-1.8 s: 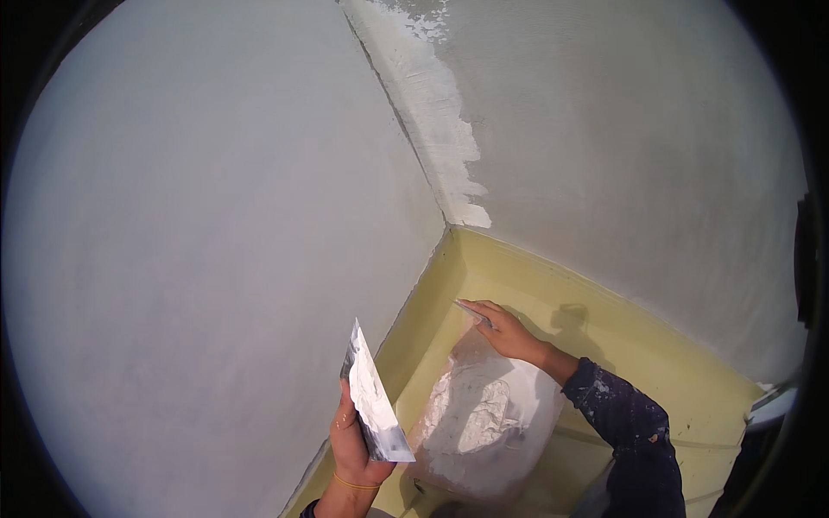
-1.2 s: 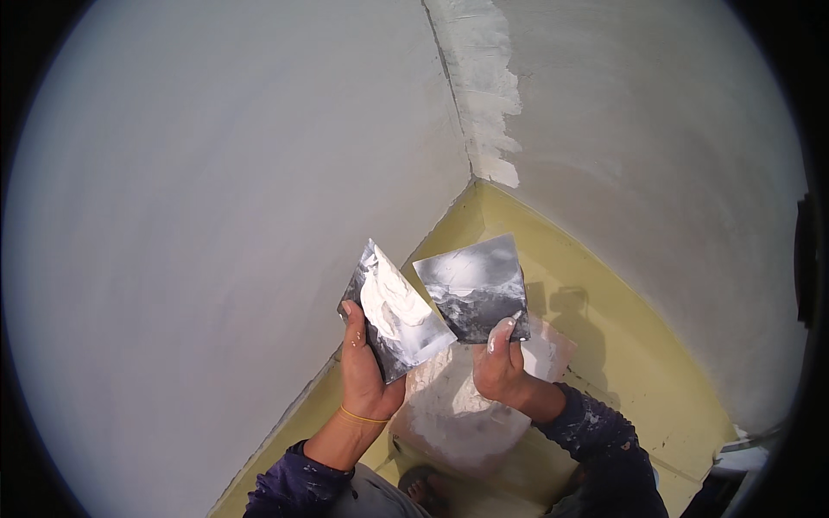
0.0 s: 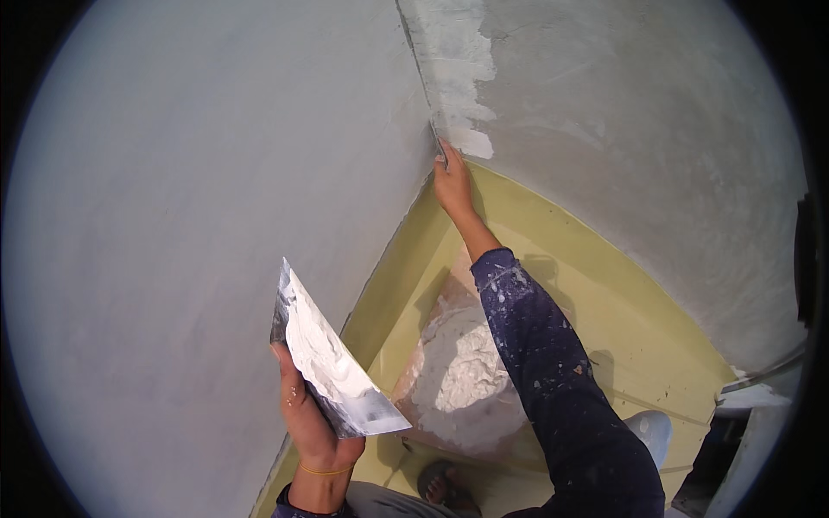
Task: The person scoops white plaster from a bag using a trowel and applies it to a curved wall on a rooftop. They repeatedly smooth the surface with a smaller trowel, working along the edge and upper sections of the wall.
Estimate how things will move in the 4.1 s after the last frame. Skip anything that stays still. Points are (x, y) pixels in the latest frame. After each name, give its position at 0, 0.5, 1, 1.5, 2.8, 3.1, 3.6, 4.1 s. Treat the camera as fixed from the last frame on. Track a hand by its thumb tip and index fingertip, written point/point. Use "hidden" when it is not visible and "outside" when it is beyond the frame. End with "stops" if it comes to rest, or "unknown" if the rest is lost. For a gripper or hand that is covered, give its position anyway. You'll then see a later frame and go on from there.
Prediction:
large metal scraper with plaster: (326, 363) (330, 363) (331, 361) (383, 331) (378, 337) (381, 349) outside hidden
small metal scraper: (438, 142) (435, 143) (383, 157) (483, 327) (367, 30) (438, 153) hidden hidden
left hand: (274, 345)/(304, 327) (275, 342)/(307, 346) (275, 337)/(310, 334) (322, 327)/(361, 301) (318, 327)/(357, 292) (330, 335)/(370, 314) unknown
right hand: (438, 157)/(439, 139) (430, 157)/(430, 132) (392, 173)/(387, 146) (467, 369)/(475, 320) (371, 55)/(374, 24) (442, 167)/(423, 145) unknown

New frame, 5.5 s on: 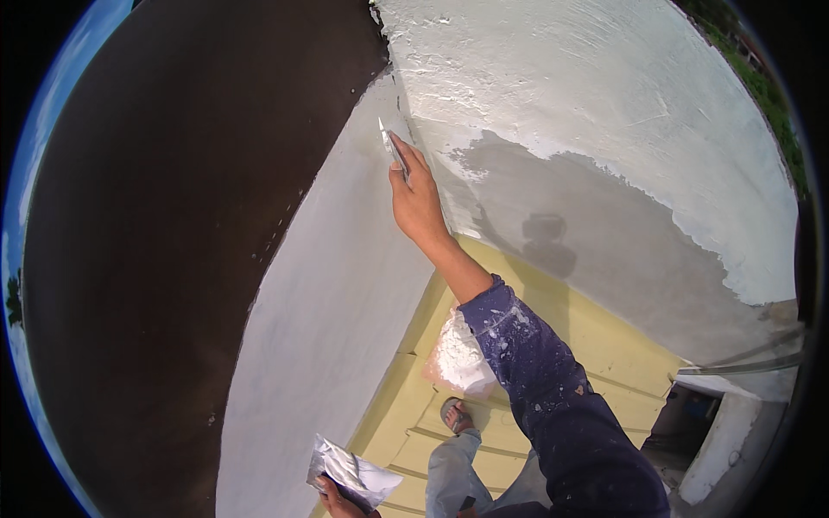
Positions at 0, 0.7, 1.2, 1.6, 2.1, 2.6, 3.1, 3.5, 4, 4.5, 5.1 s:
large metal scraper with plaster: (350, 474) (351, 479) (359, 453) (395, 381) (369, 473) (349, 455) (374, 505) (370, 508) (366, 499) (366, 509) (359, 497)
small metal scraper: (392, 149) (380, 126) (366, 174) (451, 415) (555, 497) (450, 184) (412, 118) (404, 124) (418, 156) (420, 146) (384, 201)
left hand: (333, 480)/(323, 476) (334, 487)/(329, 484) (325, 461)/(336, 441) (353, 373)/(398, 352) (281, 451)/(346, 420) (302, 460)/(320, 440) (349, 507)/(344, 499) outside/(340, 502) outside/(334, 497) outside/(338, 509) (360, 508)/(325, 490)
right hand: (392, 166)/(392, 134) (378, 140)/(377, 110) (369, 194)/(353, 158) (470, 425)/(412, 461) outside (455, 199)/(432, 161) (411, 133)/(414, 107) (397, 142)/(401, 114) (416, 173)/(416, 146) (415, 163)/(419, 137) (389, 214)/(385, 185)

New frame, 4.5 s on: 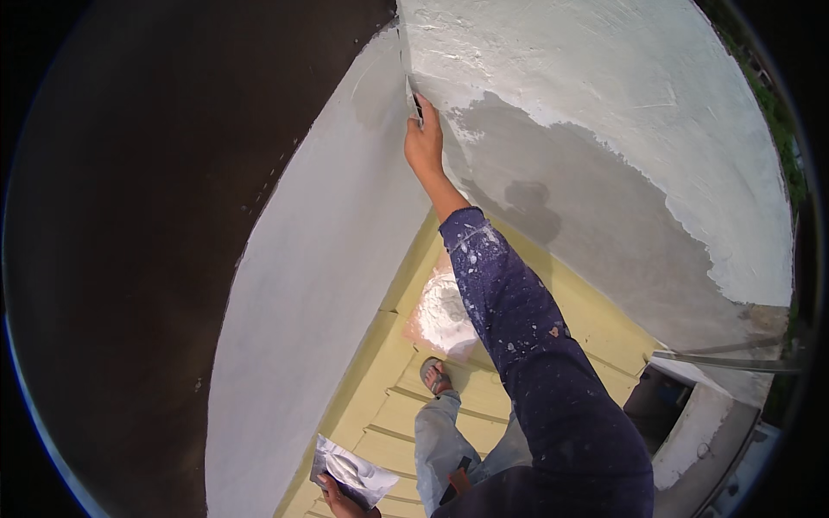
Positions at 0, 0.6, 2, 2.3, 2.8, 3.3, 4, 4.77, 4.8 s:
large metal scraper with plaster: (350, 473) (343, 460) (356, 459) (351, 463) (356, 454) (355, 464) (351, 459) (361, 426) (363, 413)
small metal scraper: (416, 104) (375, 155) (411, 63) (385, 91) (330, 208) (344, 138) (388, 131) (356, 269) (364, 289)
left hand: (361, 494)/(322, 473) (345, 472)/(309, 453) (356, 476)/(325, 455) (330, 470)/(325, 462) (322, 459)/(334, 443) (336, 468)/(329, 459) (317, 464)/(328, 446) (324, 424)/(343, 403) (326, 412)/(347, 390)
right hand: (410, 120)/(415, 94) (379, 169)/(377, 139) (406, 82)/(409, 55) (383, 104)/(382, 76) (351, 227)/(324, 188) (357, 143)/(321, 148) (390, 147)/(379, 114) (362, 287)/(329, 260) (374, 309)/(338, 283)

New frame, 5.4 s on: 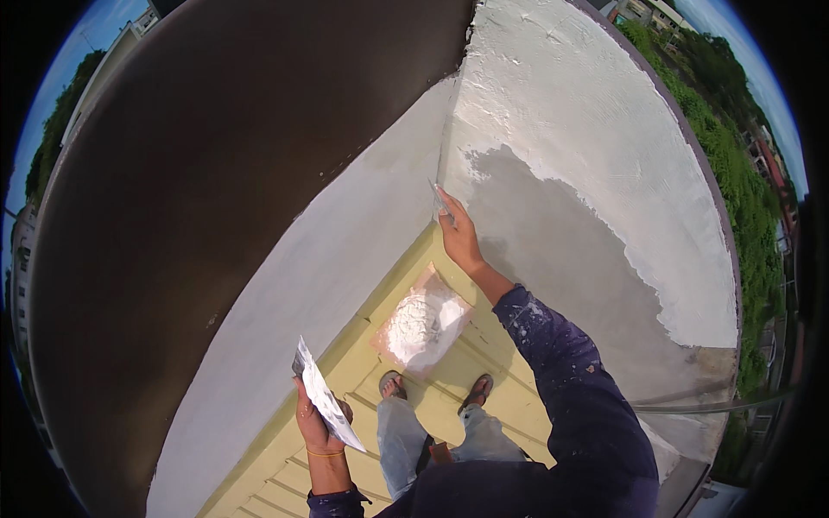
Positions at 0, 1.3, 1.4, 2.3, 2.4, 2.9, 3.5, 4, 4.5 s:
large metal scraper with plaster: (323, 396) (442, 332) (454, 343) (483, 373) (479, 362) (506, 384) (452, 377) (283, 324) (340, 462)
small metal scraper: (440, 202) (535, 326) (549, 347) (565, 368) (583, 370) (652, 388) (615, 337) (461, 279) (432, 213)
left hand: (287, 379)/(312, 371) (382, 326)/(424, 296) (391, 338)/(433, 304) (422, 367)/(456, 340) (413, 371)/(445, 330) (457, 364)/(486, 343) (403, 382)/(417, 339) (235, 348)/(225, 313) (333, 458)/(318, 453)
right hand: (439, 215)/(434, 187) (493, 368)/(475, 325) (538, 380)/(544, 333) (580, 345)/(560, 344) (604, 350)/(583, 336) (652, 405)/(654, 363) (607, 378)/(585, 387) (473, 275)/(456, 259) (440, 206)/(436, 203)

